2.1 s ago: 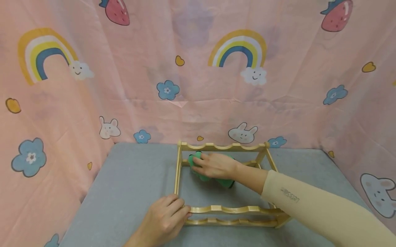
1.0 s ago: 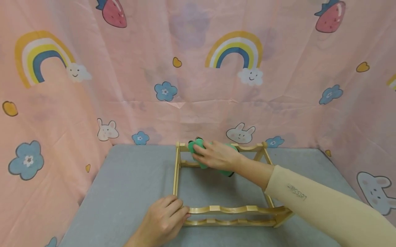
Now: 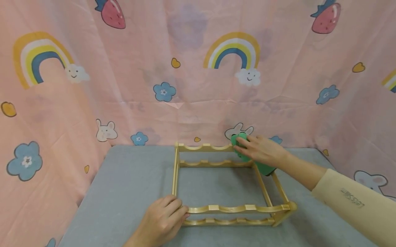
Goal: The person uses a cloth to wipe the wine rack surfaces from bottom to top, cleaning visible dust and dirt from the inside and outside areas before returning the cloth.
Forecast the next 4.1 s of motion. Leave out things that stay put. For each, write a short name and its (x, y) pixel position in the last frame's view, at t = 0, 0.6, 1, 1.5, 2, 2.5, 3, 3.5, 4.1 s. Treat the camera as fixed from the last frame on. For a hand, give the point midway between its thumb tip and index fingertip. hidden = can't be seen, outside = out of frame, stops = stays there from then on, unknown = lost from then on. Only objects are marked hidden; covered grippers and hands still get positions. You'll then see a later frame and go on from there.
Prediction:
green cloth: (251, 153) (232, 151) (211, 153) (203, 153) (212, 154) (234, 153) (251, 152) (260, 150) (277, 152)
right hand: (247, 148) (228, 146) (207, 150) (198, 152) (210, 151) (230, 151) (247, 150) (258, 146) (275, 148)

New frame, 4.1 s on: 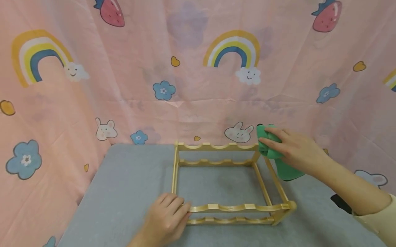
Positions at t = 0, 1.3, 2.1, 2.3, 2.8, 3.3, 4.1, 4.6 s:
green cloth: (277, 151) (318, 178) (318, 183) (318, 183) (319, 183) (320, 183) stops
left hand: (197, 206) (270, 207) (294, 204) (295, 204) (294, 202) (289, 210) (263, 237) (255, 231)
right hand: (275, 147) (314, 170) (311, 174) (308, 173) (312, 174) (313, 173) (321, 172) (317, 172)

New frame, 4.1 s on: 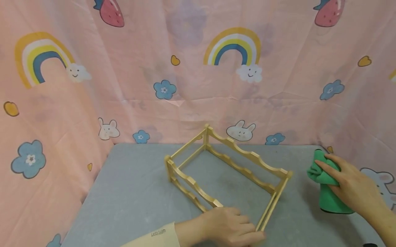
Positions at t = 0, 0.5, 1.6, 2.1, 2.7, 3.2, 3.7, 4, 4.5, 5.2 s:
wooden wine rack: (226, 180) (225, 180) (231, 182) (235, 182) (224, 172) stops
green cloth: (328, 182) (326, 182) (323, 181) (327, 183) (327, 184) (323, 185) (310, 195) (302, 207) (276, 224) (255, 229)
left hand: (265, 236) (256, 230) (242, 240) (224, 232) (199, 206) (199, 203) (198, 205) stops
right hand: (325, 170) (320, 170) (320, 172) (317, 168) (316, 170) (320, 176) (310, 192) (302, 209) (276, 244) (254, 245)

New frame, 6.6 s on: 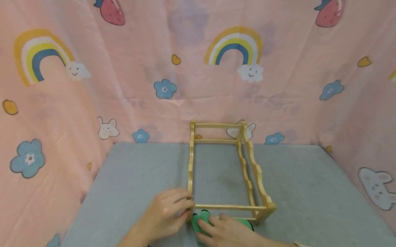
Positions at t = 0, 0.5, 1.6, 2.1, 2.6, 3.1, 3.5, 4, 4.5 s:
green cloth: (212, 226) (230, 227) (273, 229) (280, 223) (265, 221) (239, 219) (219, 218) (227, 217) (255, 219)
right hand: (208, 239) (224, 242) (265, 240) (274, 236) (255, 230) (227, 230) (209, 223) (216, 223) (241, 228)

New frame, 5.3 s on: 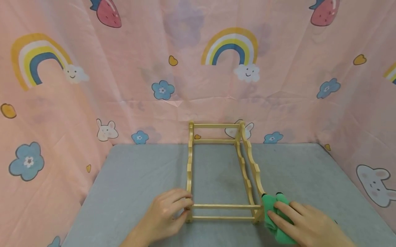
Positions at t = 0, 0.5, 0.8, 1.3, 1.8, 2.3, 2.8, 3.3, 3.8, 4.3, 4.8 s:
wooden wine rack: (222, 172) (222, 172) (222, 172) (222, 172) (222, 172) (223, 172) (222, 174) (224, 177) (215, 176) (210, 176) (210, 176)
green cloth: (282, 218) (308, 205) (312, 201) (312, 197) (311, 197) (312, 198) (314, 199) (317, 198) (319, 197) (317, 196) (314, 196)
left hand: (196, 207) (198, 206) (215, 205) (259, 205) (276, 206) (273, 200) (271, 211) (265, 241) (229, 242) (217, 221) (211, 217)
right hand: (275, 230) (303, 198) (307, 188) (307, 183) (305, 183) (306, 183) (308, 184) (311, 183) (314, 183) (311, 181) (308, 181)

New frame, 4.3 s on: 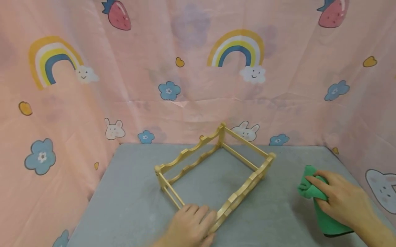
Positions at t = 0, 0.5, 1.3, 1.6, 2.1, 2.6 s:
wooden wine rack: (214, 176) (214, 176) (215, 175) (219, 173) (227, 174) (225, 176)
green cloth: (323, 200) (320, 200) (320, 201) (321, 200) (324, 199) (319, 189)
left hand: (220, 221) (215, 217) (212, 217) (204, 210) (196, 201) (195, 197)
right hand: (317, 184) (314, 184) (314, 186) (315, 185) (319, 185) (314, 176)

